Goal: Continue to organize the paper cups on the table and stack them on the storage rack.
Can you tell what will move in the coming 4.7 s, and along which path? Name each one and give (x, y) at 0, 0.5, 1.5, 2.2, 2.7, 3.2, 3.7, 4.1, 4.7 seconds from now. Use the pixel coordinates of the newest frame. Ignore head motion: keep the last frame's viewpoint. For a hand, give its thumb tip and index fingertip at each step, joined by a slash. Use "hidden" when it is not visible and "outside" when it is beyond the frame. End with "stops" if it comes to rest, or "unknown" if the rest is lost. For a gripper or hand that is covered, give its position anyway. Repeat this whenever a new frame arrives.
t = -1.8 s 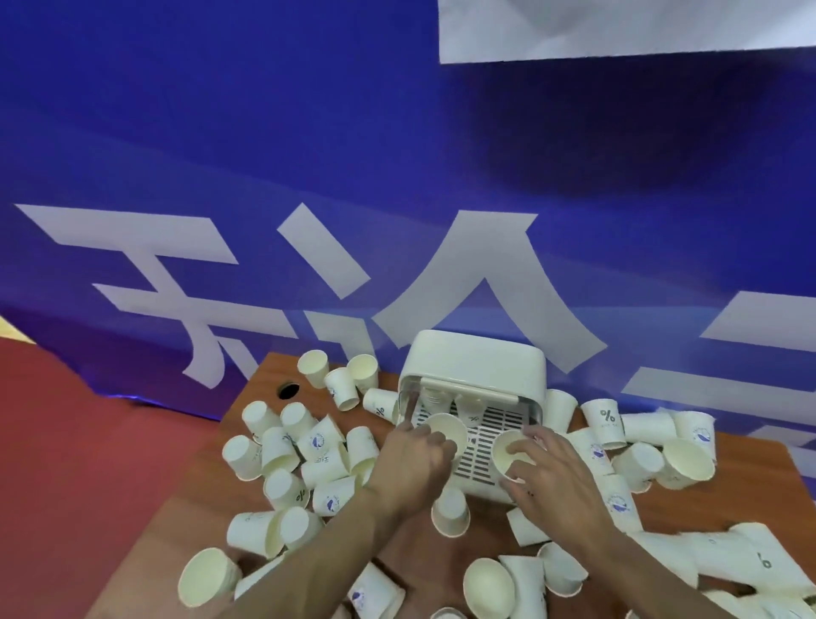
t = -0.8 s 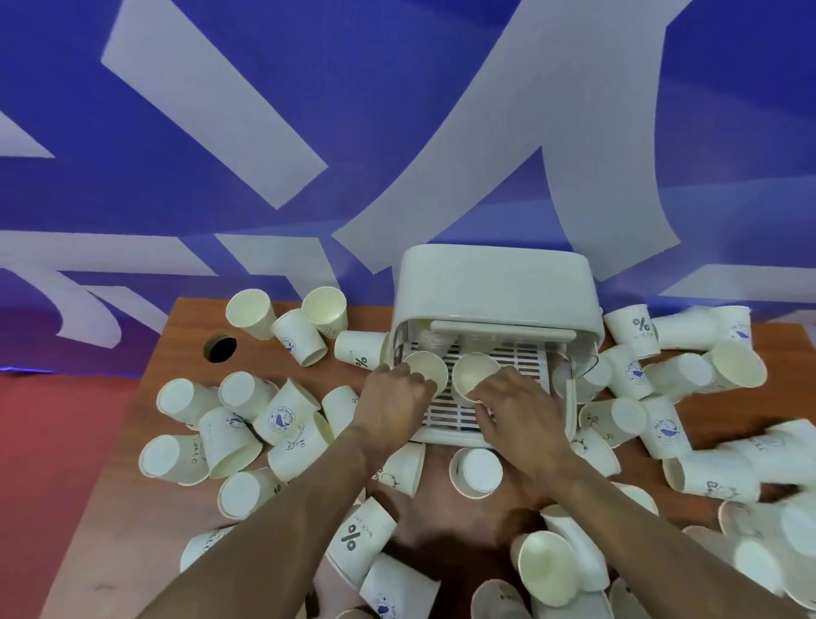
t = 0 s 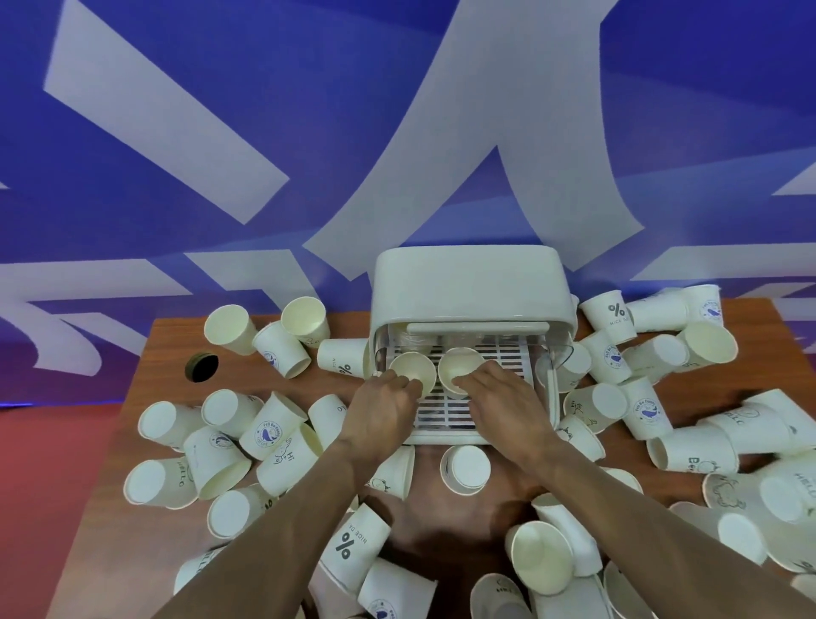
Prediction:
white paper cup: (778, 495) (778, 495) (778, 495) hidden hidden (802, 592) outside outside (415, 384)
white printed paper cup: hidden outside outside outside outside outside outside outside (502, 406)
left hand: (396, 419)/(403, 412) (426, 423)/(438, 423) (647, 429)/(648, 424) outside outside outside outside outside (399, 457)/(403, 462)
right hand: (483, 409)/(462, 388) (547, 446)/(532, 424) (732, 488)/(720, 459) outside outside outside outside outside (515, 436)/(509, 425)

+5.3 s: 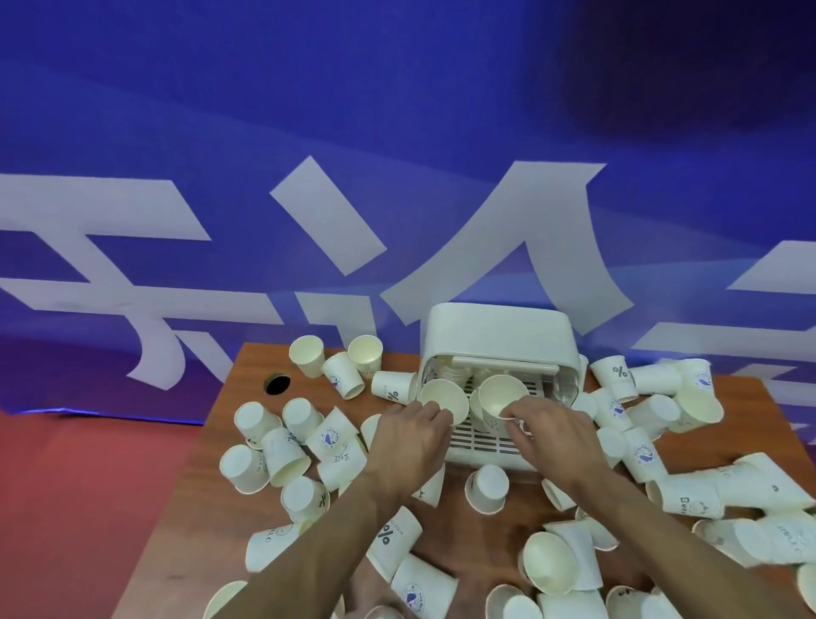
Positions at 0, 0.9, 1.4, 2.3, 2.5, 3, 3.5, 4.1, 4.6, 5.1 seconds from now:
white printed paper cup: (502, 400) (498, 405) (487, 409) (487, 405) (486, 409) (481, 413) stops
smiley HELLO paper cup: (791, 536) (791, 536) (791, 536) (791, 536) (791, 536) (791, 536) (791, 536) (791, 536) (791, 536) (815, 543)
left hand: (444, 430)/(436, 438) (447, 426)/(445, 428) (452, 417)/(444, 420) (450, 423)/(444, 422) (441, 420)/(442, 418) (464, 408)/(456, 412) (656, 401)/(634, 403) outside/(806, 495) outside/(814, 519) (814, 544)/outside
right hand: (514, 425)/(506, 418) (505, 430)/(500, 427) (489, 431)/(485, 425) (479, 423)/(482, 420) (477, 427)/(480, 424) (516, 425)/(514, 420) (733, 474)/(723, 474) outside outside outside

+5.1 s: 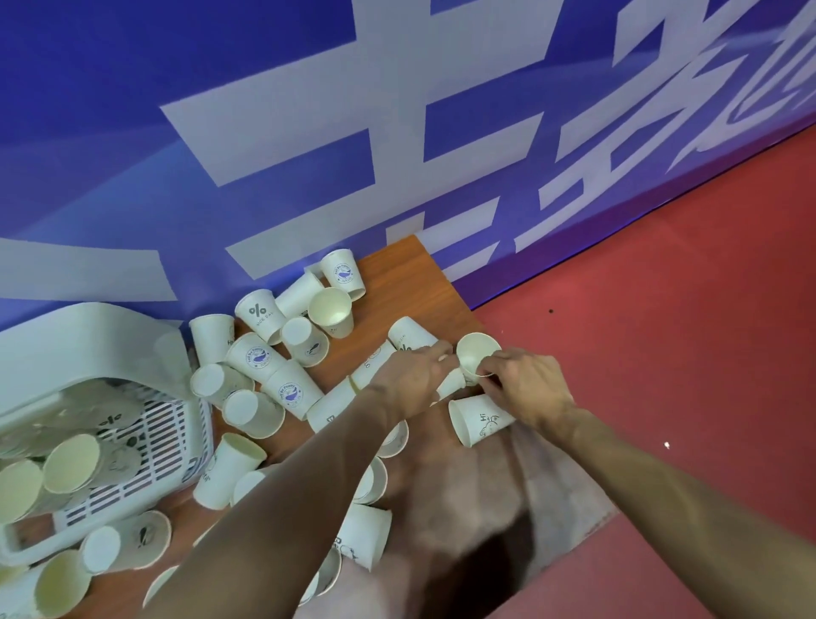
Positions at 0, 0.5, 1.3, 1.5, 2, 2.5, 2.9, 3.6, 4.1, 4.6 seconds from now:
smiley HELLO paper cup: (449, 382) (434, 379) (196, 426) (23, 481) outside outside outside outside outside (7, 498)
white paper cup: (477, 356) (471, 357) (287, 380) (162, 415) outside (22, 475) (46, 467) (66, 458) (66, 460) (88, 454)
left hand: (433, 392)/(454, 358) (430, 390)/(431, 377) (168, 469)/(164, 460) outside outside outside outside outside outside/(1, 528) (9, 521)/(22, 506)
right hand: (484, 374)/(482, 374) (487, 373)/(483, 373) (299, 415)/(298, 408) (150, 457)/(159, 444) outside (23, 522)/(0, 523) (46, 511)/(27, 509) (45, 503)/(43, 499) (40, 501)/(43, 494) (58, 494)/(62, 487)

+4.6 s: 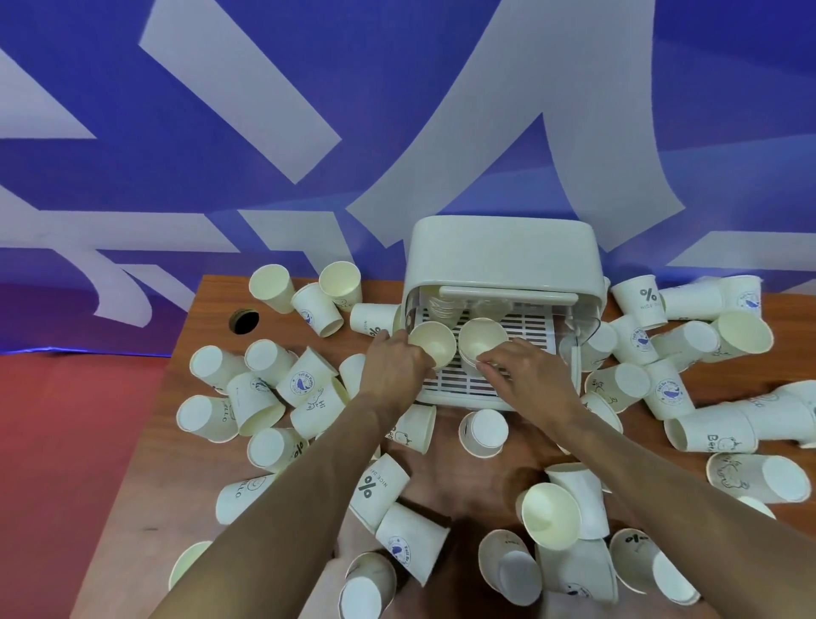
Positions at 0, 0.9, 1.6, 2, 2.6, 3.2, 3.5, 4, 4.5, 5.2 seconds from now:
white paper cup: (189, 563) (189, 563) (189, 563) (189, 563) (207, 574) (144, 578) (87, 505) (251, 337) (416, 346) (440, 327)
white printed paper cup: (242, 499) (242, 499) (242, 499) (242, 499) (239, 508) (217, 521) (201, 478) (355, 374) (514, 374) (519, 338)
left hand: (434, 364)/(432, 356) (352, 379)/(357, 378) (44, 409)/(46, 422) (118, 542)/(148, 529) (157, 602)/(171, 604) (107, 618)/outside (62, 549)/(31, 560) (231, 376)/(221, 377) (414, 380)/(393, 368) (458, 352)/(431, 356)
right hand: (485, 367)/(485, 363) (488, 384)/(476, 376) (281, 397)/(278, 391) (228, 480)/(227, 481) (242, 509)/(253, 499) (223, 526)/(208, 504) (199, 501)/(195, 497) (355, 413)/(357, 402) (527, 417)/(521, 406) (533, 368)/(530, 360)

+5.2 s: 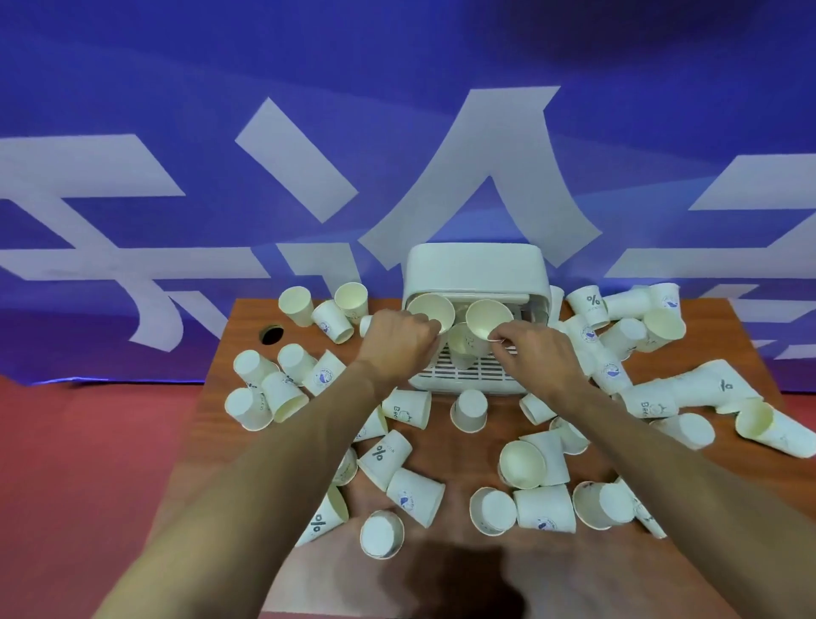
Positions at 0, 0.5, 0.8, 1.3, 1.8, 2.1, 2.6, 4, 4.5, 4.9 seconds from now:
white paper cup: (430, 315) (431, 325) (427, 327) (419, 328) (425, 335) stops
white printed paper cup: (487, 324) (484, 327) (481, 333) (472, 336) (467, 334) stops
left hand: (442, 328)/(424, 335) (435, 348)/(418, 355) (435, 346)/(417, 353) (429, 345)/(412, 356) (429, 354)/(415, 358) (431, 347)/(420, 350) (428, 346)/(423, 347) (646, 320)/(644, 316) (662, 338)/(668, 330) (666, 335)/(670, 328)
right hand: (496, 342)/(494, 338) (489, 349)/(488, 348) (487, 351)/(485, 355) (480, 354)/(475, 357) (473, 354)/(472, 350) (466, 350)/(471, 350) (462, 353)/(468, 353) (784, 411)/(777, 400) (766, 390)/(753, 379) (715, 369)/(713, 366)

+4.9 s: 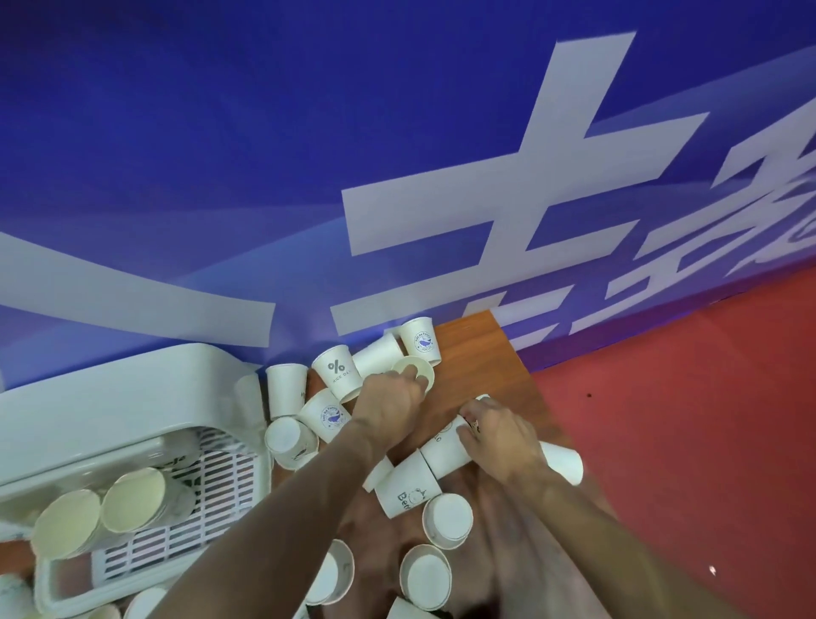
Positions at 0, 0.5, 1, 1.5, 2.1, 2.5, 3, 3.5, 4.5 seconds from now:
white paper cup: (414, 375) (410, 374) (339, 373) (40, 508) outside outside outside (15, 555) (86, 519)
smiley HELLO paper cup: (447, 448) (444, 446) (419, 417) (167, 517) (49, 544) (89, 530) (106, 515) (120, 513) (138, 501)
left hand: (406, 398)/(411, 385) (387, 393)/(391, 382) (302, 423)/(306, 420) outside outside outside outside outside (40, 561)/(63, 556)
right hand: (463, 425)/(463, 418) (454, 432)/(455, 424) (425, 423)/(417, 408) (159, 565)/(160, 556) (42, 596)/(45, 585) (71, 587)/(84, 564) (101, 574)/(94, 570) (114, 567)/(106, 565) (113, 539)/(126, 526)

